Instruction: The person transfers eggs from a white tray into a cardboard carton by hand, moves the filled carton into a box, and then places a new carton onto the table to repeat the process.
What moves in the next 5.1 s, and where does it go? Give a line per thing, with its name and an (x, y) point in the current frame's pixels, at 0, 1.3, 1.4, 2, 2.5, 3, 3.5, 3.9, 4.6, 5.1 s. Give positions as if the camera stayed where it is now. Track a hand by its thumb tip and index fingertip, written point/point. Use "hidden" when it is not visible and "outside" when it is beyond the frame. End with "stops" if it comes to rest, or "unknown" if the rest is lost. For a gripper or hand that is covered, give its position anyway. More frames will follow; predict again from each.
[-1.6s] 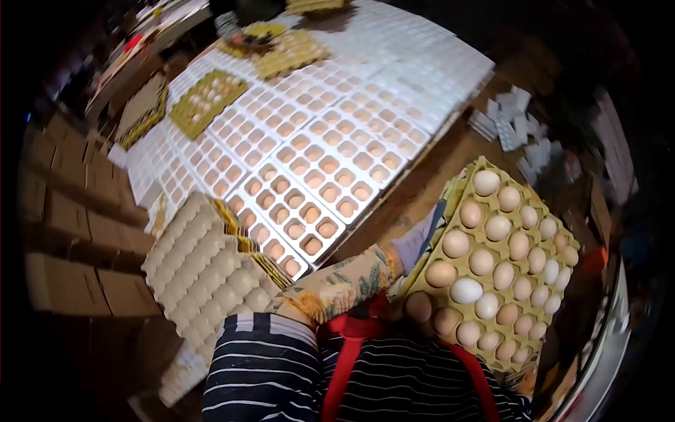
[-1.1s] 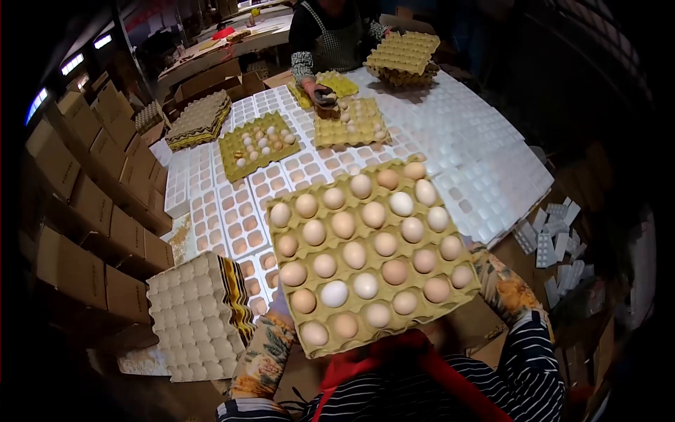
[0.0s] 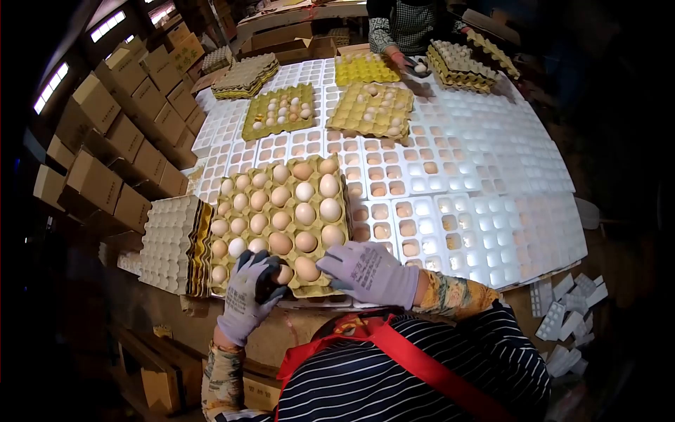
left hand: (281, 291)/(274, 260) (295, 262)/(297, 233) (299, 254)/(299, 227) (424, 289)/(422, 274) (453, 268)/(450, 253) (421, 294)/(418, 272) (275, 264)/(265, 223) (249, 232)/(245, 217) (272, 260)/(271, 231) (280, 243)/(281, 216)
right hand: (335, 286)/(325, 268) (329, 223)/(331, 196) (334, 216)/(333, 191) (453, 234)/(450, 219) (438, 216)/(433, 199) (428, 177)/(432, 173) (333, 192)/(330, 166) (330, 192)/(327, 169) (307, 203)/(293, 175) (299, 203)/(308, 180)

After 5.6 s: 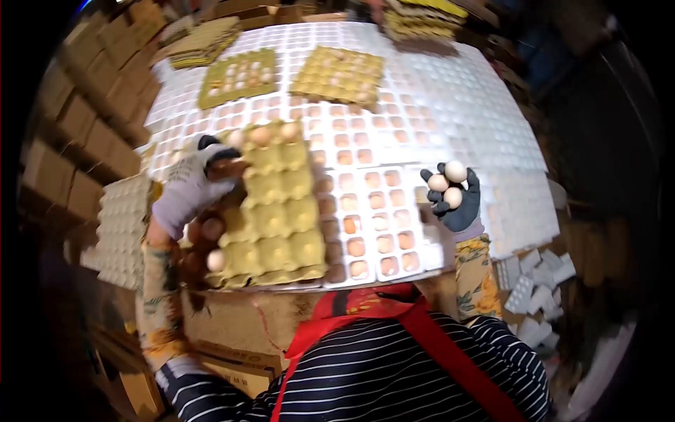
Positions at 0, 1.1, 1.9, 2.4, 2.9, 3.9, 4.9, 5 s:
left hand: (230, 187)/(237, 150) (398, 132)/(389, 125) (358, 192)/(338, 176) (201, 256)/(184, 243) (201, 257)/(195, 222) (186, 196)/(182, 171) (436, 169)/(432, 155) (441, 176)/(442, 162)
right hand: (468, 168)/(438, 165) (442, 135)/(441, 123) (434, 144)/(428, 134) (285, 137)/(282, 126) (257, 153)/(253, 132) (425, 184)/(425, 177) (461, 165)/(457, 152) (458, 169)/(451, 158)

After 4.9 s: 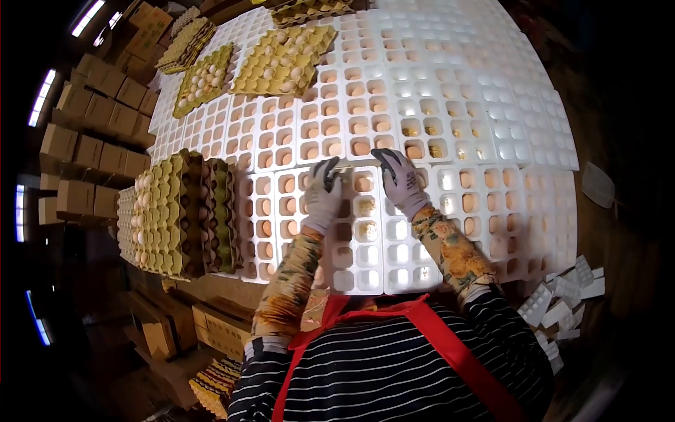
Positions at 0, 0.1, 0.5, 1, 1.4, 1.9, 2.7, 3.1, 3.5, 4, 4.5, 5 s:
left hand: (339, 179)/(336, 160) (350, 187)/(350, 168) (143, 268)/(123, 260) (131, 235)/(131, 226) (134, 239)/(126, 219) (119, 224)/(115, 207) (126, 208)/(118, 187) (381, 212)/(379, 190) (373, 222)/(373, 201) (136, 272)/(118, 272) (129, 262)/(123, 252) (130, 261)/(119, 253)
right hand: (388, 169)/(380, 151) (385, 175)/(371, 159) (369, 159)/(367, 148) (132, 221)/(136, 207) (138, 191)/(138, 178) (147, 177)/(147, 168) (445, 192)/(463, 183) (440, 203)/(441, 190) (415, 221)/(408, 205) (358, 199)/(355, 180) (118, 224)/(121, 210) (112, 212)/(118, 209)

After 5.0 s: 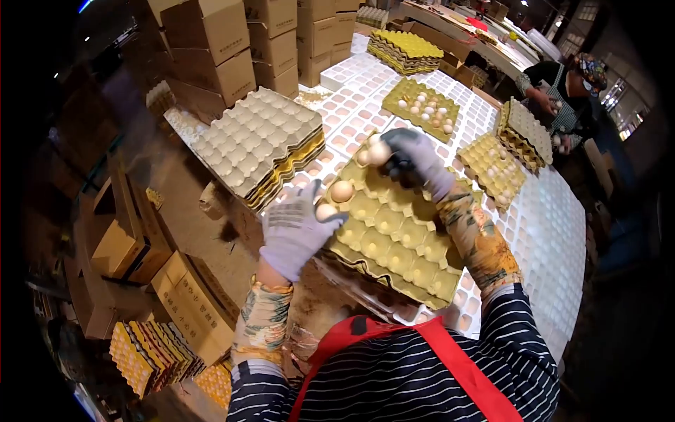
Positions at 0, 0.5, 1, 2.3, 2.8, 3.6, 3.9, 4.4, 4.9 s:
yellow cardboard egg tray: (395, 222) (395, 222) (395, 222) (395, 222) (395, 222) (401, 214) (278, 111) (259, 129) (271, 130)
left hand: (336, 216)/(314, 182) (325, 199)/(329, 170) (324, 179)/(331, 153) (480, 363)/(484, 349) (494, 355)/(504, 337) (327, 202)/(329, 199) (232, 191)/(230, 177) (219, 163)/(212, 172) (362, 272)/(379, 227)
right hand: (389, 142)/(383, 144) (374, 137)/(379, 128) (541, 320)/(545, 306) (500, 353)/(506, 343) (517, 335)/(518, 324) (446, 107)/(435, 107) (499, 187)/(504, 183) (493, 209)/(489, 204) (415, 297)/(423, 270)

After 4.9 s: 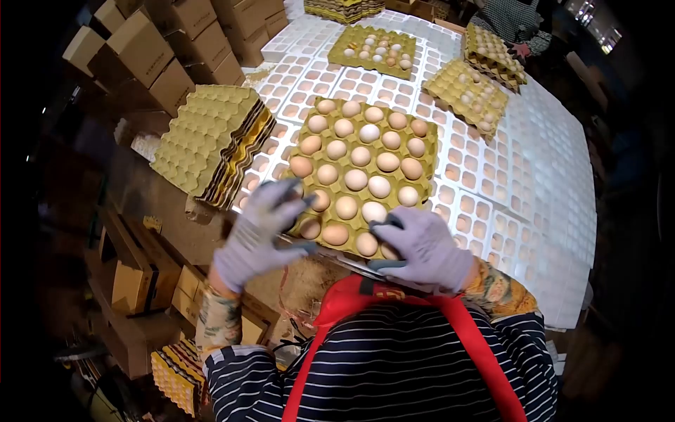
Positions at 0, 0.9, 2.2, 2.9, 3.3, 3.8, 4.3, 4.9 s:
stack of yellow egg trays: (356, 177) (356, 177) (356, 177) (356, 177) (356, 177) (356, 177) (342, 174) (350, 168)
left hand: (308, 250)/(311, 197) (341, 228)/(350, 197) (386, 182)/(395, 151) (530, 277)/(537, 267) (554, 275)/(562, 257) (277, 131)/(302, 131) (325, 142)/(320, 134) (340, 142)/(328, 125)
right hand: (379, 265)/(382, 233) (420, 194)/(403, 170) (530, 310)/(538, 299) (544, 296)/(551, 286) (541, 297)/(550, 287) (489, 235)/(474, 220) (434, 193)/(427, 190) (437, 188)/(426, 190)

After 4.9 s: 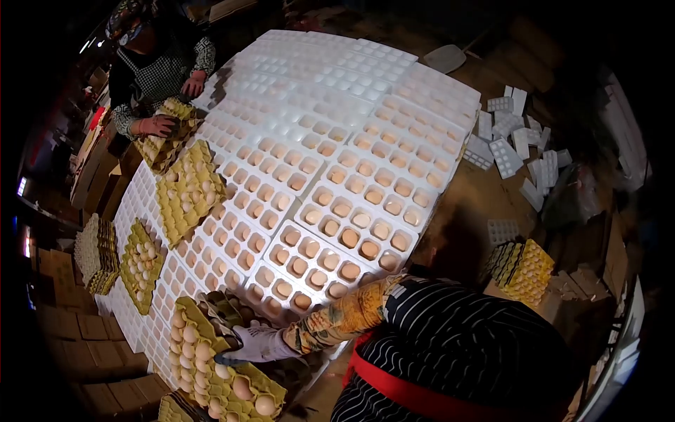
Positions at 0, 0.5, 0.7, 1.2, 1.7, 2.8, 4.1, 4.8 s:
stack of yellow egg trays: (224, 364) (233, 368) (246, 342) (306, 237) (299, 237) stops
left hand: (197, 380)/(186, 376) (203, 406)/(187, 407) (221, 414)/(196, 414) (259, 300)/(247, 295) (362, 239)/(332, 223) (279, 214)/(263, 209) (305, 108)/(290, 111) (298, 231)/(273, 213)
right hand: (220, 361)/(237, 335) (241, 344)/(241, 323) (267, 295)/(258, 280) (327, 175)/(317, 173) (390, 222)/(367, 209) (320, 184)/(294, 174) (322, 90)/(312, 88) (292, 177)/(272, 170)

